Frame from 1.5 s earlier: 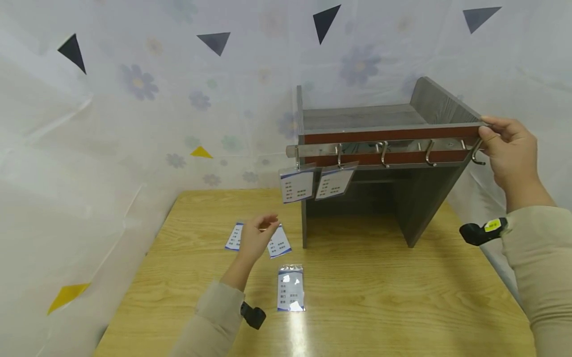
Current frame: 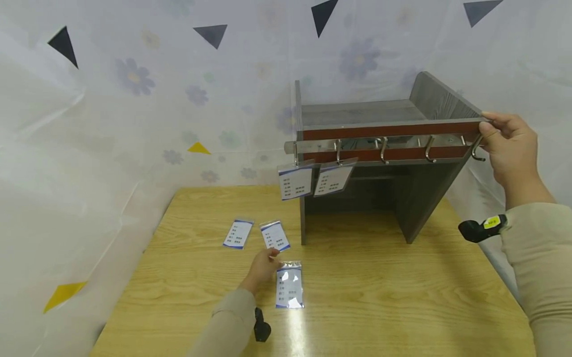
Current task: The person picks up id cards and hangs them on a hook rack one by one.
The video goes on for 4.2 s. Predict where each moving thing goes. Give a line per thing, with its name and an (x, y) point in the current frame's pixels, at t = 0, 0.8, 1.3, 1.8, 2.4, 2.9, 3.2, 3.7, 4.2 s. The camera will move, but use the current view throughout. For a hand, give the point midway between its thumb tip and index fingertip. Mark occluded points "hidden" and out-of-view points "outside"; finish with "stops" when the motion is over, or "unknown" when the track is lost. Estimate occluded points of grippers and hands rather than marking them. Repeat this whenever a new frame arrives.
white and blue ID card in clear sleeve: (289, 286) (289, 286) (289, 285) (293, 284) (293, 279) (298, 273) (306, 268) (318, 258) (330, 247)
left hand: (283, 259) (284, 264) (285, 267) (282, 268) (285, 258) (291, 249) (299, 243) (311, 233) (324, 220)

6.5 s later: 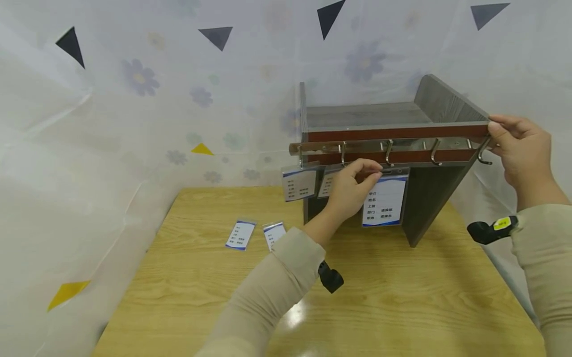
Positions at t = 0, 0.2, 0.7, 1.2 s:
left hand: (384, 172) (386, 168) (390, 164) (394, 164)

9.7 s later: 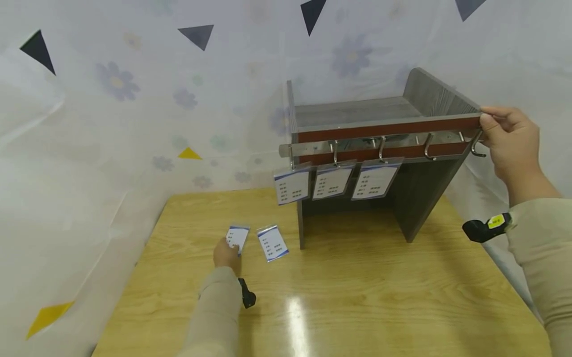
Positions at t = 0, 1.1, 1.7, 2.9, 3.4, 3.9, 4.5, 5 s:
white and blue ID card in clear sleeve: (236, 239) (242, 248) (242, 252) (241, 229) (235, 217) (236, 212) (245, 216) (254, 222)
left hand: (235, 243) (239, 254) (243, 257) (234, 233) (227, 219) (223, 210) (230, 212) (238, 212)

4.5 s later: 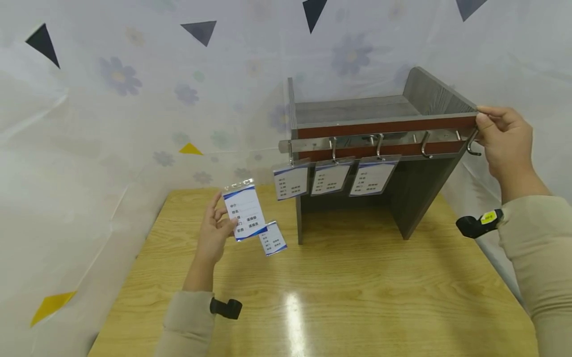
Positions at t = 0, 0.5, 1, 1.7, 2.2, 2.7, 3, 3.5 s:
white and blue ID card in clear sleeve: (245, 210) (254, 215) (268, 222) (302, 221) (328, 225) (353, 216) (364, 214) (385, 206)
left hand: (230, 207) (238, 207) (253, 210) (288, 208) (314, 207) (338, 197) (350, 194) (371, 185)

